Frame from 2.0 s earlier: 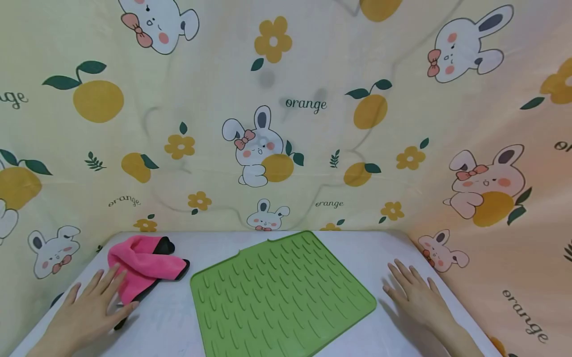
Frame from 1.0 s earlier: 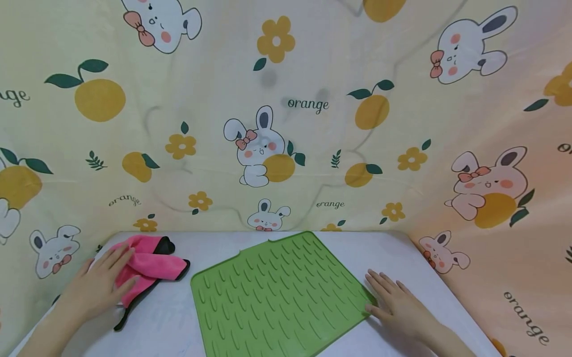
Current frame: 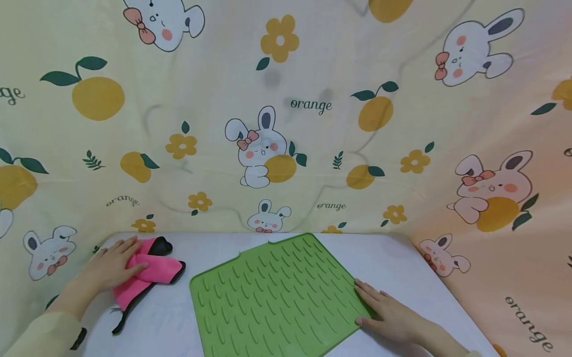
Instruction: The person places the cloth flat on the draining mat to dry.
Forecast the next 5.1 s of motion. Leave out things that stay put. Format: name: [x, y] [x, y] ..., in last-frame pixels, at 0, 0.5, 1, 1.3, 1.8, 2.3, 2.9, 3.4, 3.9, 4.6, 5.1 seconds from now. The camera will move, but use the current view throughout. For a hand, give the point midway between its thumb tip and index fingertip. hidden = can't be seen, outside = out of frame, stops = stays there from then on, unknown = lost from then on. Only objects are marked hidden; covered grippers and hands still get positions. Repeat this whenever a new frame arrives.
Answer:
pink cloth with black trim: [147, 266] [147, 268] [147, 271] [148, 272] [153, 275] [172, 264] [237, 267] [272, 293] [270, 305] [269, 304] [266, 298]
left hand: [150, 254] [157, 256] [157, 259] [158, 260] [162, 254] [179, 243] [240, 249] [277, 278] [274, 294] [274, 287] [278, 322]

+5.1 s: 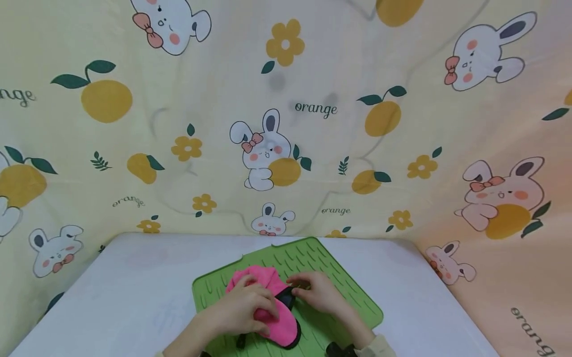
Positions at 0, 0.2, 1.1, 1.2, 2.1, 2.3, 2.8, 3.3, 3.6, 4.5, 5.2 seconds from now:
pink cloth with black trim: [268, 301] [269, 302] [270, 289] [271, 282] [276, 279] [273, 279] [273, 281] [277, 280] [277, 280] [279, 280] [292, 290]
left hand: [280, 326] [278, 333] [266, 309] [262, 301] [247, 292] [246, 296] [260, 304] [258, 321] [256, 320] [253, 310] [285, 334]
right hand: [293, 287] [294, 289] [308, 276] [312, 272] [345, 254] [341, 258] [323, 267] [311, 281] [310, 282] [315, 268] [336, 272]

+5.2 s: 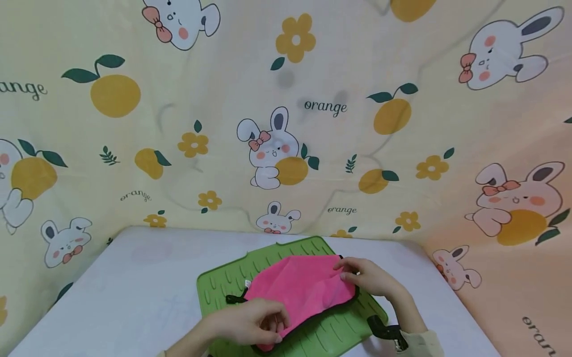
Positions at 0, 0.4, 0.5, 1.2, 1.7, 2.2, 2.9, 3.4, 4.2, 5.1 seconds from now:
pink cloth with black trim: [297, 291] [299, 296] [299, 297] [298, 300] stops
left hand: [289, 335] [288, 353] [288, 349] [253, 292] [255, 299] [240, 273] [239, 268] [284, 343] outside [262, 285]
right hand: [341, 273] [342, 286] [344, 284] [350, 290] [348, 291] [362, 293] [365, 292] [356, 298] [358, 296] [350, 274]

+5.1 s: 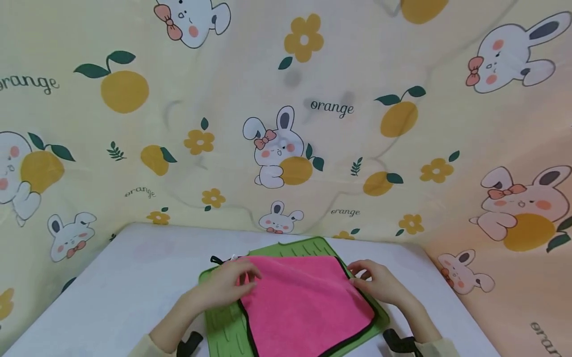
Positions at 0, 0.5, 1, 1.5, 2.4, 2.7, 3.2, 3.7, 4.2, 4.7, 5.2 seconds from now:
left hand: [264, 283] [233, 263] [240, 280] stops
right hand: [353, 275] [334, 256] [329, 257] [335, 258] [332, 267] [325, 268] [325, 262] [325, 246] [325, 243] [319, 246] [325, 250]

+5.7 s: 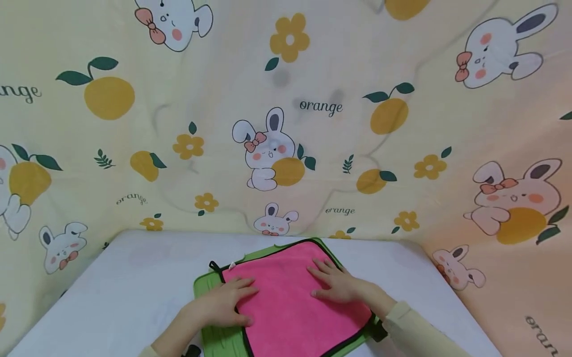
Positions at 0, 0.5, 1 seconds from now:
left hand: [262, 305] [262, 291] [275, 286]
right hand: [315, 279] [316, 281] [311, 319]

